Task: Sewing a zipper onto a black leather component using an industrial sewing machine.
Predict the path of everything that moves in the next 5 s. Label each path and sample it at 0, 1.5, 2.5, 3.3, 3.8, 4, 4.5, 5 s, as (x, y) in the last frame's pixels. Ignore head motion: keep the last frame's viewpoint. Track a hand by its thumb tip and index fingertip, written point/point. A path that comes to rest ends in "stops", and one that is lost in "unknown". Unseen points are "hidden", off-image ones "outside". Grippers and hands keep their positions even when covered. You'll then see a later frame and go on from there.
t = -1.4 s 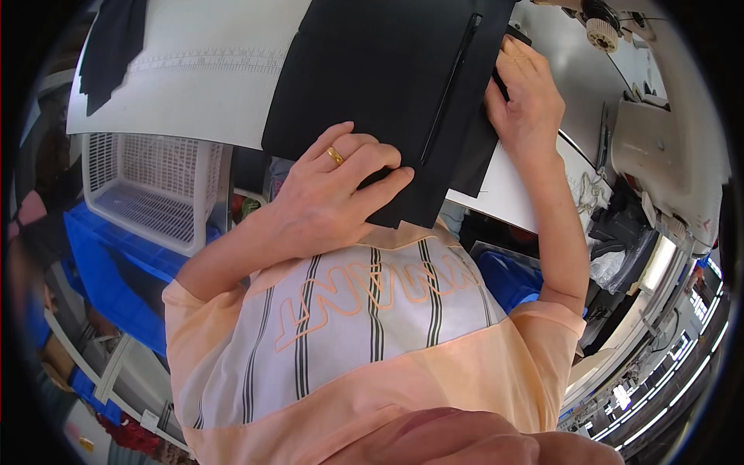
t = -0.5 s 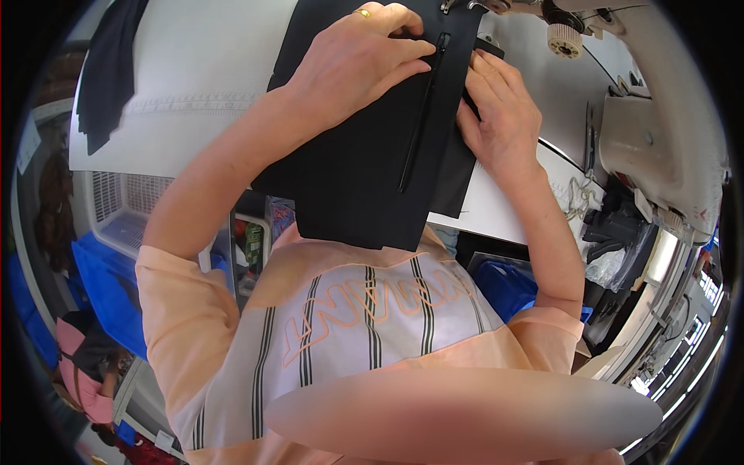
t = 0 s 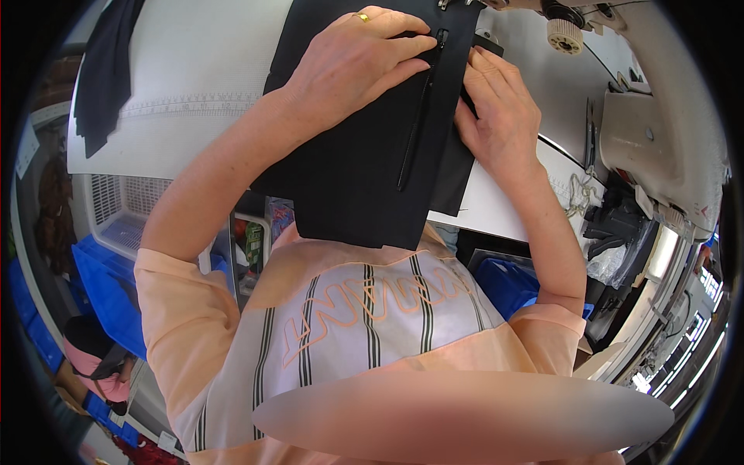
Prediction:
black leather panel with zipper: (372, 122) (373, 119) (381, 100) (383, 99) (387, 100) stops
left hand: (419, 63)/(430, 37) (419, 77)/(430, 42) (423, 59)/(434, 24) (422, 61)/(430, 23) (425, 59)/(435, 22) stops
right hand: (456, 94)/(455, 65) (453, 101)/(454, 63) (451, 60)/(464, 29) (665, 195)/(680, 166) (718, 233)/(713, 225) (713, 231)/(710, 222) stops

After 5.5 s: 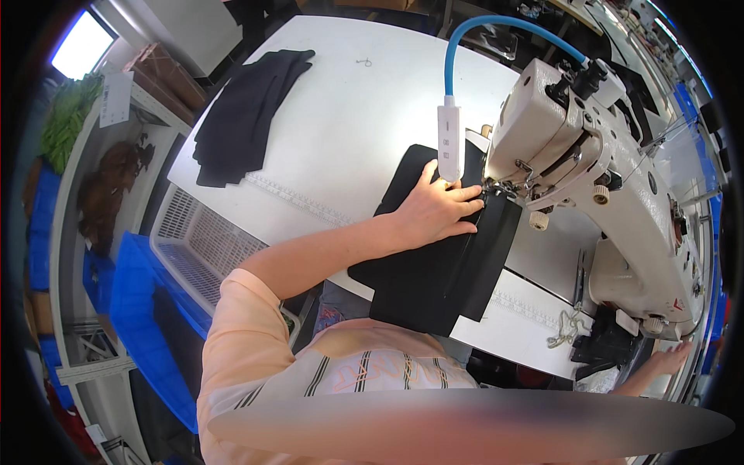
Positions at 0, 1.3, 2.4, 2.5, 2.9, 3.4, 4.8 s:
black leather panel with zipper: (436, 242) (435, 256) stops
right hand: (686, 346)/(683, 335) (487, 220)/(498, 186) (492, 222)/(494, 203) stops

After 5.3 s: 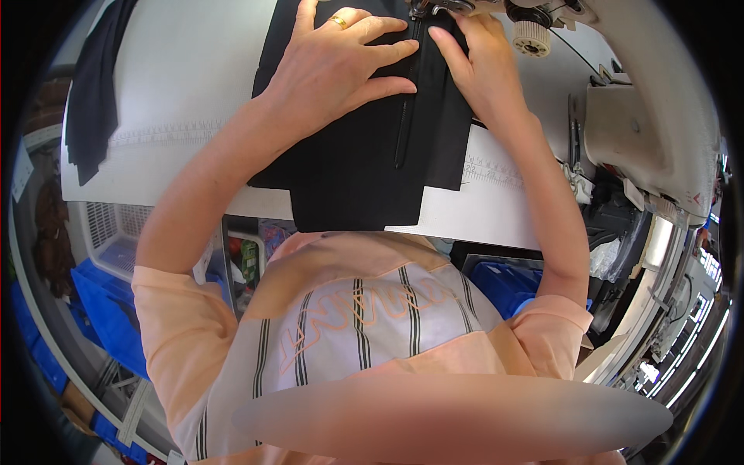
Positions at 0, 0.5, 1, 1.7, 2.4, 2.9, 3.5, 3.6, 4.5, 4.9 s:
black leather panel with zipper: (366, 114) (365, 116) (367, 112) (365, 105) (357, 115) (374, 100) (369, 98) (370, 98) (359, 115) (360, 114)
swing-away metal edge guide with yellow tip: (451, 5) (451, 5) (464, 19) (456, 23) stops
left hand: (402, 84)/(412, 43) (401, 87)/(409, 44) (406, 85)/(406, 40) (376, 178)/(401, 111) (364, 200)/(391, 155) (374, 117)/(364, 98) (382, 119)/(363, 114) (382, 117)/(364, 112) (345, 187)/(379, 161) (350, 188)/(377, 166)
right hand: (438, 38)/(445, 19) (441, 55)/(428, 30) (454, 58)/(438, 25) (442, 196)/(434, 169) (426, 194)/(428, 187) (401, 171)/(393, 158) (406, 172)/(394, 158) (406, 174)/(395, 158) (383, 227)/(393, 201) (387, 226)/(393, 206)

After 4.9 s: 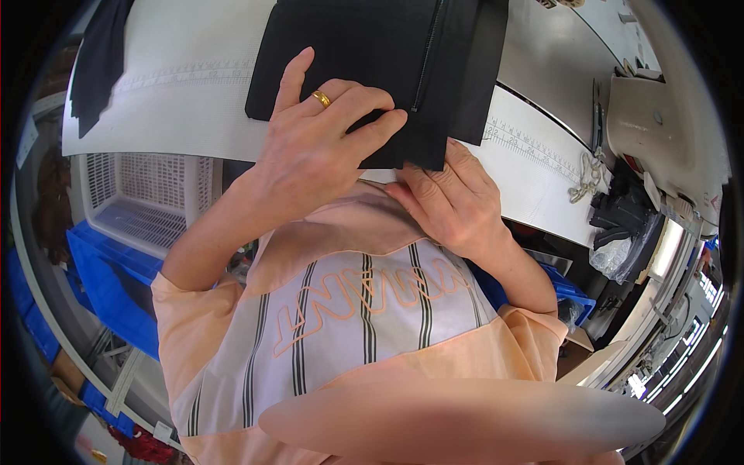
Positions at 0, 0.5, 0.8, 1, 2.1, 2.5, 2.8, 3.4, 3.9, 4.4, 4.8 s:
black leather panel with zipper: (378, 64) (377, 64) (376, 65) (377, 66) (385, 60) (387, 50) (391, 27) (395, 14) outside outside outside
left hand: (361, 140)/(392, 117) (362, 138)/(394, 117) (371, 152)/(394, 118) (389, 170)/(396, 117) (391, 76)/(413, 31) (396, 64)/(416, 19) (404, 38)/outside (410, 14)/outside (415, 33)/(423, 1) (423, 18)/outside (419, 16)/outside
right hand: (397, 187)/(406, 163) (396, 190)/(411, 167) (431, 189)/(437, 161) (447, 134)/(441, 108) (443, 141)/(419, 110) (441, 126)/(421, 96) (447, 102)/(427, 70) (453, 63)/(435, 29) (456, 34)/(446, 5) (514, 8)/(496, 16) (450, 40)/(454, 7)

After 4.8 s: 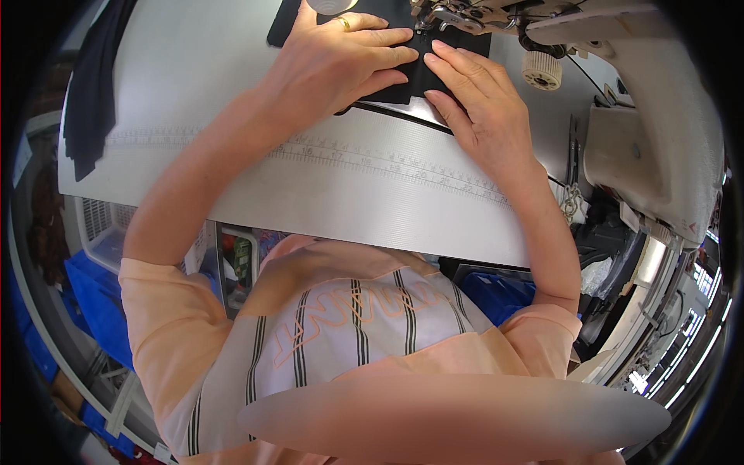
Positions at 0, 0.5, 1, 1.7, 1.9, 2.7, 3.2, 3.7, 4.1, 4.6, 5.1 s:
black leather panel with zipper: (386, 41) (390, 26) (391, 16) (388, 17) (387, 13) (381, 26) (476, 74) (479, 73) (479, 70) (451, 119) (473, 105)
left hand: (397, 75)/(405, 48) (400, 65)/(413, 39) (402, 73)/(415, 42) (397, 71)/(413, 39) (397, 73)/(412, 39) (469, 105)/(468, 61) (366, 52)/(391, 29) (378, 51)/(405, 41) (369, 44)/(397, 35) (358, 145)/(380, 119) (410, 77)/(384, 75)
right hand: (428, 95)/(432, 61) (433, 80)/(434, 47) unknown

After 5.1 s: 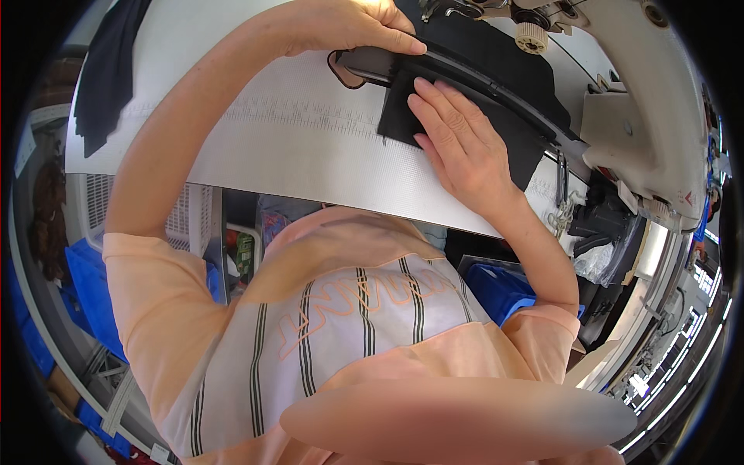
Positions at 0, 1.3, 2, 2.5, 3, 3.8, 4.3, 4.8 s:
black leather panel with zipper: (477, 81) (473, 95) (475, 44) (480, 47) (485, 44) (484, 44) (487, 49) (495, 55)
left hand: (421, 55)/(396, 57) (370, 102)/(392, 93) (387, 43)/(414, 26) (400, 41)/(421, 27) (400, 40)/(419, 27) (396, 40)/(417, 25) (400, 44)/(414, 26) (404, 43)/(418, 26)
right hand: (423, 136)/(415, 103) (592, 90)/(555, 87) (543, 37)/(544, 36) (553, 41)/(554, 40) (722, 230)/(718, 229) (705, 224)/(700, 211) (700, 224)/(698, 215) (700, 227)/(698, 217)

